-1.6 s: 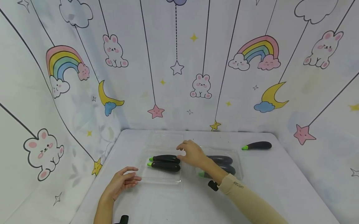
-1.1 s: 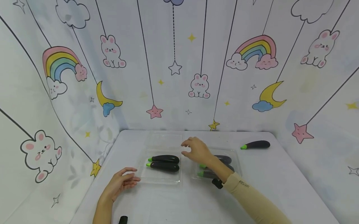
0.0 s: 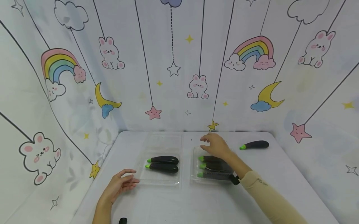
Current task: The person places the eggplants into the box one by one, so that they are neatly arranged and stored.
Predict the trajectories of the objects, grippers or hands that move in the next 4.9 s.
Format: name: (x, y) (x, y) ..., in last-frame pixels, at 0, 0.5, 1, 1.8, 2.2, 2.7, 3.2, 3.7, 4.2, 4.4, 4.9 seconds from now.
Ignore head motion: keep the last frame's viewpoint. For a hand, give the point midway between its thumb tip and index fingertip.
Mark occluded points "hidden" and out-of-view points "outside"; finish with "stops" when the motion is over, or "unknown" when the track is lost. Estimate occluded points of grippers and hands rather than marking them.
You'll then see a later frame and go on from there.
dark purple eggplant with green stem: (255, 145) (255, 145) (255, 145) (247, 146) (251, 144) (252, 145) (252, 146) (252, 142) (250, 138) (249, 137) (246, 133)
right hand: (202, 144) (213, 141) (226, 140) (247, 142) (254, 144) (256, 145) (258, 145) (257, 143) (254, 140) (254, 139) (251, 136)

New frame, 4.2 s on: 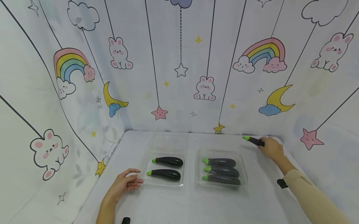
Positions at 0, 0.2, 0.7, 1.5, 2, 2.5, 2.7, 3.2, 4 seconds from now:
dark purple eggplant with green stem: (257, 142) (257, 141) (254, 136) (247, 133) (242, 132) (239, 132) (237, 132) (230, 134) (219, 138)
right hand: (262, 144) (261, 143) (258, 140) (250, 136) (245, 135) (242, 134) (241, 134) (233, 136) (221, 139)

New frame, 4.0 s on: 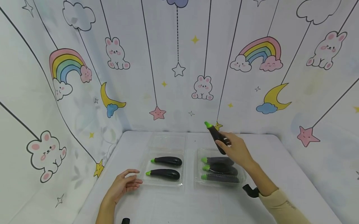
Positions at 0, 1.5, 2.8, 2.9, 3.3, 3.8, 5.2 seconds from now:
dark purple eggplant with green stem: (217, 136) (187, 149) (164, 163) (163, 164) (160, 172) (160, 175) (164, 176)
right hand: (219, 138) (189, 151) (167, 166) (166, 168) (164, 174) (165, 176) (171, 159)

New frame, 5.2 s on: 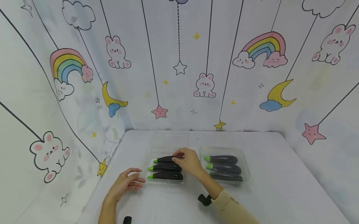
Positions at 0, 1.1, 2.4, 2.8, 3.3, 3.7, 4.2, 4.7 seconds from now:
left hand: (140, 172) (140, 153) (149, 148) stops
right hand: (174, 158) (186, 141) (187, 144) (187, 147) stops

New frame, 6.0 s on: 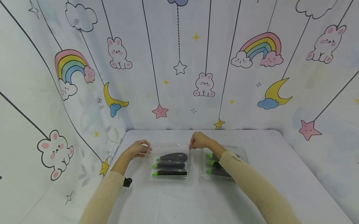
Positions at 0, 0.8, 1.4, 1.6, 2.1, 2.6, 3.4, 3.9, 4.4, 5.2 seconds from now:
left hand: (150, 149) (149, 151) (145, 159) (144, 158) (146, 158) (143, 167) (146, 174) stops
right hand: (193, 149) (191, 152) (191, 154) (191, 158) (193, 165) (193, 172) (192, 174) stops

